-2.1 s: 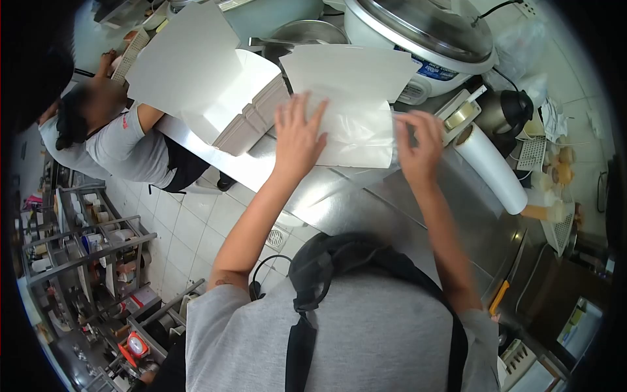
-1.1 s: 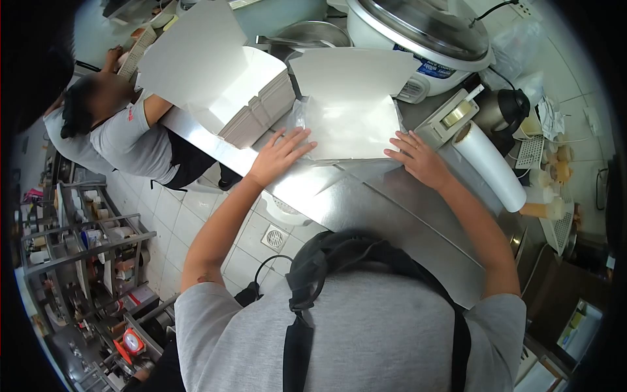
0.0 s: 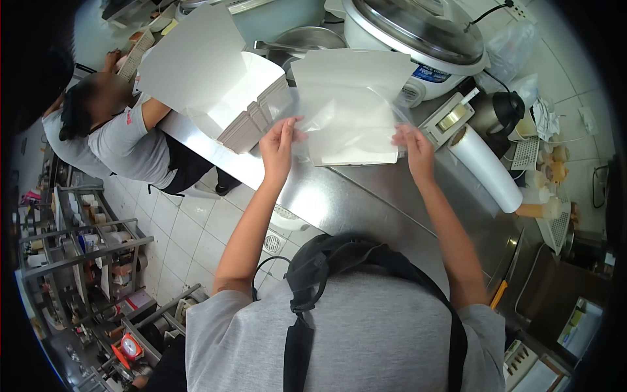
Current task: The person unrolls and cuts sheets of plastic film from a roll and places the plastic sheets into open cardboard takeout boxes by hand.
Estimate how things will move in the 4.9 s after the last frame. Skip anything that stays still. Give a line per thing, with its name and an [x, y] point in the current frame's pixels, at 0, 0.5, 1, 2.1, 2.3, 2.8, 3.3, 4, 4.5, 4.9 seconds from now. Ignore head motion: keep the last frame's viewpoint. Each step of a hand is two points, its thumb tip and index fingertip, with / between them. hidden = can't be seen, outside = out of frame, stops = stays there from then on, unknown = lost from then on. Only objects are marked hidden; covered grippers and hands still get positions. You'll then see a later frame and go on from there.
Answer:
white cardboard takeout box: [353, 110] [356, 117] [356, 106] [354, 122] [355, 123] [354, 122] hidden hidden hidden hidden
white cardboard takeout box: [214, 75] [214, 75] [214, 75] [218, 74] [215, 73] [189, 65] [353, 114] [329, 116] stops
clear plastic sheet: [350, 125] [348, 135] [349, 137] [344, 144] [344, 144] [344, 144] hidden hidden hidden hidden
left hand: [294, 121]/[300, 121] [286, 122]/[279, 123] [343, 144]/[346, 115] [254, 104]/[252, 100] [251, 103]/[249, 108] [237, 92]/[235, 82] [356, 175]/[373, 166] [348, 170]/[341, 145] stops
right hand: [406, 129]/[397, 127] [410, 138]/[411, 143] [355, 132]/[346, 121] [387, 148]/[383, 125] [387, 150]/[385, 130] [385, 152]/[397, 118] [386, 141]/[391, 119] [430, 140]/[436, 137] [445, 136]/[444, 133] [450, 139]/[447, 138]

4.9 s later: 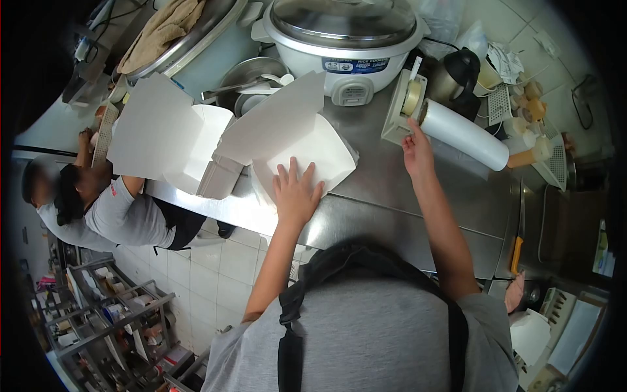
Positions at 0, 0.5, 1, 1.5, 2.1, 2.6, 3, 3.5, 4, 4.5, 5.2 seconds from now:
piece of clear tape: hidden [405, 129] [386, 151] [358, 179] [345, 174] [334, 173] [333, 179] [329, 181] [336, 171] [340, 169] [335, 171]
right hand: [411, 120]/[409, 120] [414, 131]/[406, 125] [394, 142]/[388, 141] [369, 176]/[366, 155] [351, 170]/[341, 159] [351, 168]/[335, 162] [344, 181]/[333, 170] [339, 175]/[333, 176] [337, 175]/[337, 177] [339, 176]/[342, 177] [339, 175]/[350, 182]

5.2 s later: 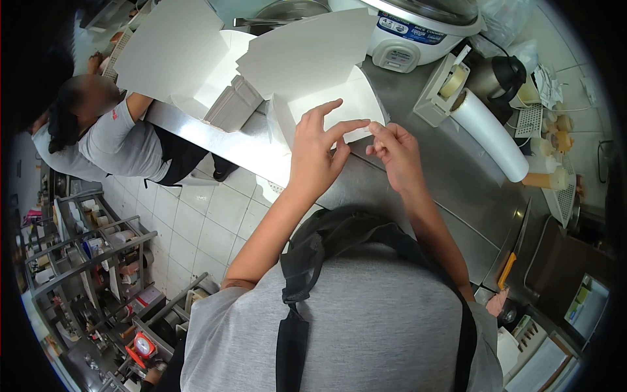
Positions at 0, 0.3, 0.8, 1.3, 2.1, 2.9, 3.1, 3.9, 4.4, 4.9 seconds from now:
clear plastic sheet: hidden hidden hidden hidden [483, 153] [475, 168] [474, 171] [513, 160] [479, 213] [449, 209]
roll of plastic film: [491, 135] [491, 135] [491, 135] [491, 135] [491, 135] [490, 147] [491, 147] [512, 149] [512, 167] [491, 162]
piece of clear tape: [370, 123] [360, 123] [336, 111] hidden hidden hidden hidden hidden hidden hidden
left hand: [339, 140]/[361, 122] [330, 141]/[344, 123] [306, 130]/[305, 110] [317, 156]/[323, 149] [457, 135]/[457, 129] [456, 160]/[451, 155] [454, 157]/[451, 160] [481, 127]/[479, 111] [433, 211]/[436, 199] [400, 237]/[394, 224]
right hand: [373, 129]/[382, 141] [366, 124]/[372, 124] [338, 110]/[340, 108] [327, 105]/[327, 97] [500, 181]/[506, 172] [503, 198]/[501, 194] [498, 202]/[491, 199] [545, 207]/[546, 187] [486, 267]/[486, 258] [452, 268]/[451, 259]

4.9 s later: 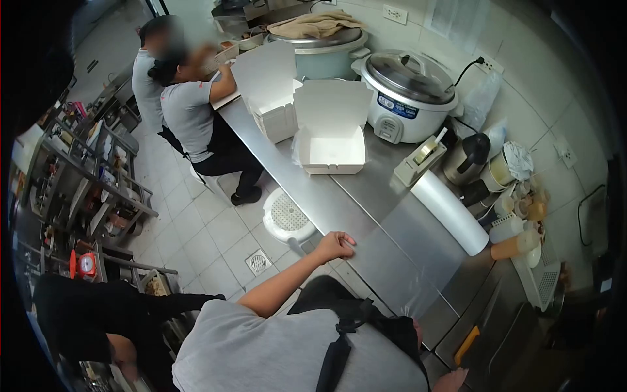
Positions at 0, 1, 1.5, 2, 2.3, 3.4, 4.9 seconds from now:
clear plastic sheet: [407, 255] [400, 260] [416, 250] [427, 237] [454, 231] [420, 229] [407, 255]
roll of plastic film: [450, 214] [440, 229] [439, 227] [448, 220] [453, 208] stops
left hand: [354, 254]/[352, 245] [356, 258]/[355, 254] [394, 247]/[389, 243] [391, 207]/[381, 206] [429, 186]/[417, 185] [394, 235]/[383, 233] [330, 262]/[322, 260]
right hand: [404, 328]/[405, 321] [424, 305]/[417, 304] [379, 267]/[402, 251] [454, 287]/[453, 286] [490, 269]/[489, 268] [444, 250]/[441, 232] [407, 315]/[405, 317]

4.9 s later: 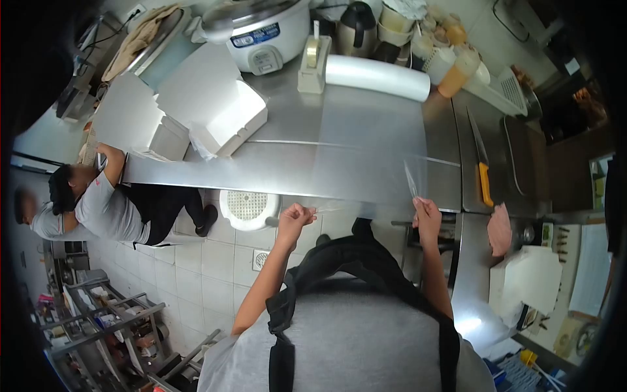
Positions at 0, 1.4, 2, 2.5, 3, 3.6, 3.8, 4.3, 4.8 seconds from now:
clear plastic sheet: [370, 149] [360, 150] [363, 143] [372, 141] [376, 132] [371, 142] [368, 144] [367, 133] [367, 133]
yellow-handled knife: [482, 160] [482, 160] [482, 160] [482, 144] [481, 149] [456, 133] [413, 108] [405, 81] [404, 83]
left hand: [310, 211]/[303, 216] [318, 202]/[324, 199] [313, 196]/[307, 200] [388, 119]/[396, 101] [336, 120]/[323, 107] [333, 116]/[318, 115] [332, 115]/[321, 121] [325, 94]/[300, 88] [317, 89]/[295, 87]
right hand: [416, 200]/[415, 202] [397, 193]/[395, 194] [424, 192]/[419, 195] [479, 167]/[483, 157] [478, 172]/[485, 159] [454, 137]/[456, 138] [425, 118]/[424, 116] [415, 88]/[413, 86] [415, 90]/[415, 89]

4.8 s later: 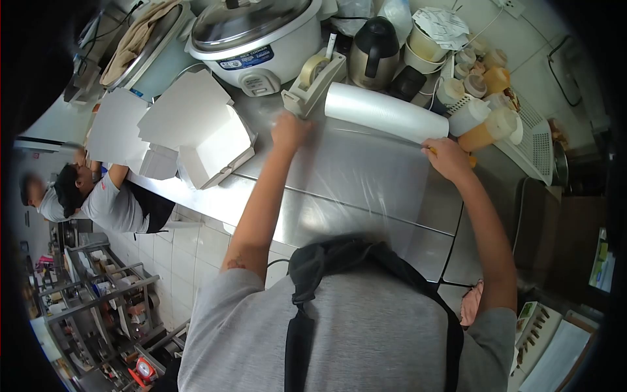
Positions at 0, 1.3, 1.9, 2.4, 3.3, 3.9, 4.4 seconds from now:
yellow-handled knife: [411, 143] [391, 134] [388, 133] [385, 131] [373, 135] [406, 148] [459, 172]
left hand: [314, 123]/[291, 117] [328, 154]/[330, 137] [325, 175]/[339, 154] [325, 178]/[326, 137] stops
right hand: [426, 149]/[426, 146] [407, 143]/[410, 140] [408, 142]/[411, 140] [408, 141]/[406, 133] [411, 148]/[380, 133] [444, 162]/[415, 143] [486, 191]/[463, 167]

